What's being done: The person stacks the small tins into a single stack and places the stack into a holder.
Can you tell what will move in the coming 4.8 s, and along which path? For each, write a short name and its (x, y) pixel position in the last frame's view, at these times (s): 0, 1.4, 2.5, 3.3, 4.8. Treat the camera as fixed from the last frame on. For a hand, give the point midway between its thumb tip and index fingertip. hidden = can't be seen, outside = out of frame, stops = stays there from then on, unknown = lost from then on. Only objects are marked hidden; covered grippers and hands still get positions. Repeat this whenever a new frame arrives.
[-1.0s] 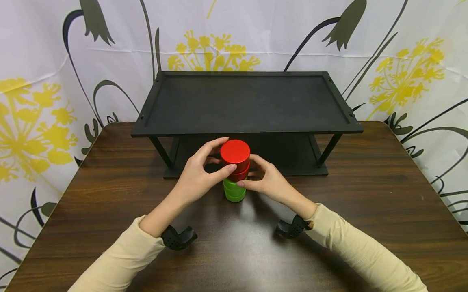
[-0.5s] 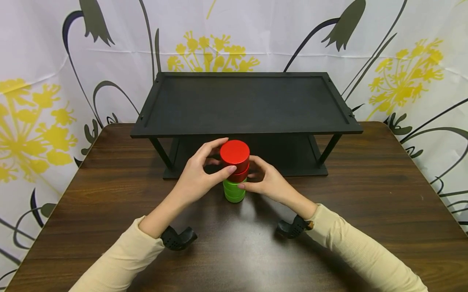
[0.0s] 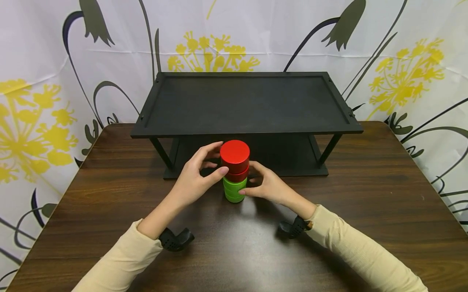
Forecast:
stack of red and green tins: (235, 172) (235, 172) (236, 172) (235, 172) (236, 161)
left hand: (218, 155) (224, 175) (224, 176) (225, 177) (225, 165)
right hand: (232, 177) (227, 184) (226, 186) (226, 189) (227, 182)

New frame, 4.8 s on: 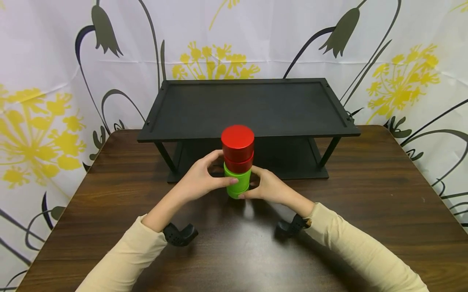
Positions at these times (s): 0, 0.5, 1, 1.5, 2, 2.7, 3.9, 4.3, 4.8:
stack of red and green tins: (238, 163) (240, 151) (243, 135) (245, 121) (243, 106) (244, 87) (242, 74) (245, 72) (246, 72)
left hand: (227, 167) (229, 155) (231, 140) (233, 124) (230, 110) (230, 91) (229, 77) (232, 75) (233, 76)
right hand: (229, 184) (233, 176) (236, 166) (238, 158) (238, 149) (239, 133) (239, 115) stops

